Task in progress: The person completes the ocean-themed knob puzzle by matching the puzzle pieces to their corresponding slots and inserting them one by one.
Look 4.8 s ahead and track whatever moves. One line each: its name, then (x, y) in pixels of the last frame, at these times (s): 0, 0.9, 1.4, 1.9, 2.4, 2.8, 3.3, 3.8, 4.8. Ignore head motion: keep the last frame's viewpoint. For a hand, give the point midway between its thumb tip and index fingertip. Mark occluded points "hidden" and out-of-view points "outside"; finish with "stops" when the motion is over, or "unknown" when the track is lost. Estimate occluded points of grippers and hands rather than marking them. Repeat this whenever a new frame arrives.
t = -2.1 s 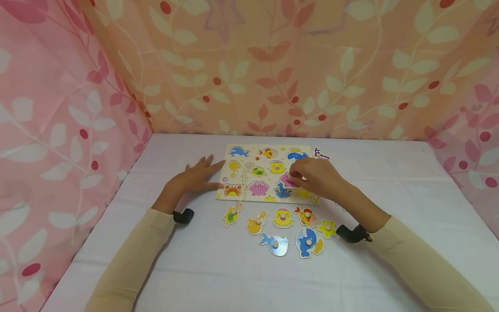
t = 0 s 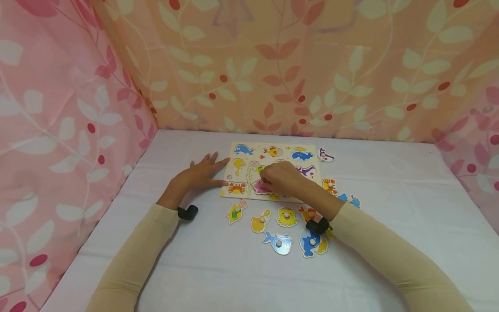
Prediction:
right hand: (261, 187) (260, 187) (284, 183) (310, 181) (321, 179) (329, 185) (330, 189) (335, 183) (337, 181)

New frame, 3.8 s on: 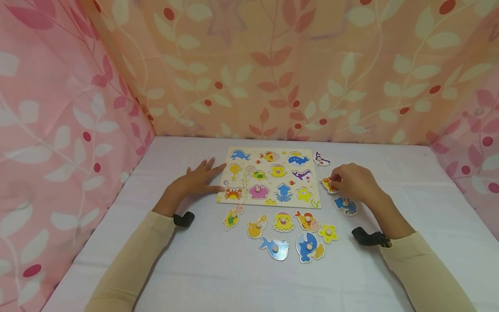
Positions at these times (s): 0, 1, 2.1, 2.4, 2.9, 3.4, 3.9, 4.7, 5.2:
orange crab puzzle piece: (330, 185) (331, 183) (332, 183) (331, 181) (326, 178) (317, 179) (295, 183) (276, 187) (261, 189)
right hand: (331, 187) (332, 184) (333, 184) (333, 181) (329, 180) (319, 180) (297, 185) (276, 190) (262, 192)

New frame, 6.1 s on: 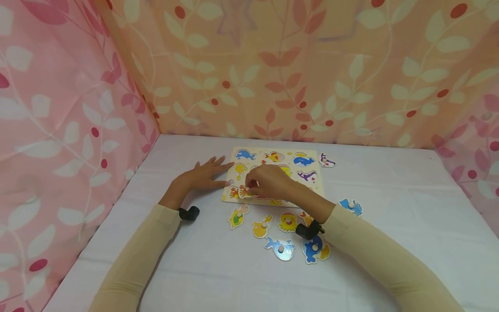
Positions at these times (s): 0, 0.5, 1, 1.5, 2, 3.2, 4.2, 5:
right hand: (246, 192) (239, 192) (236, 194) (234, 192) (234, 193) (261, 198) (279, 220) (285, 224)

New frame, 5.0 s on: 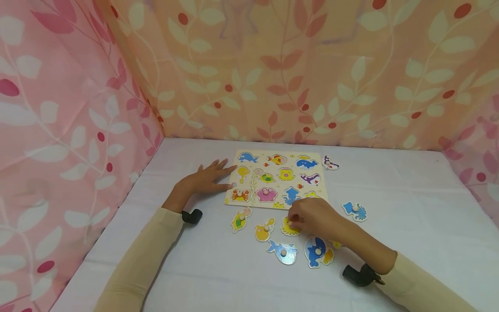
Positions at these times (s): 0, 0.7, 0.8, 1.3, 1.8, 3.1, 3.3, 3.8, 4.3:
yellow octopus puzzle piece: (291, 225) (292, 223) (292, 218) (293, 197) (290, 181) (287, 175) stops
right hand: (288, 227) (290, 223) (291, 220) (291, 199) (290, 184) (285, 175) stops

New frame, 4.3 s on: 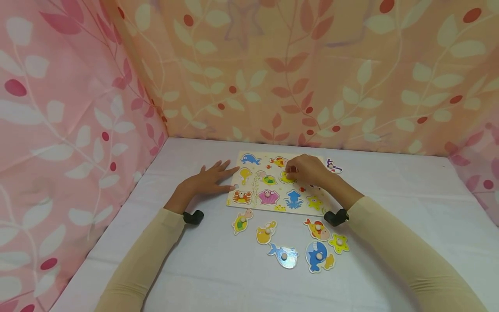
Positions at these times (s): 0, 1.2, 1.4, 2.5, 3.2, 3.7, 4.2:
purple and white whale puzzle piece: (334, 166) hidden hidden (332, 165) (331, 164) (330, 170) (322, 174)
right hand: (285, 177) (317, 167) (323, 165) (331, 167) (333, 167) (332, 171) (325, 176)

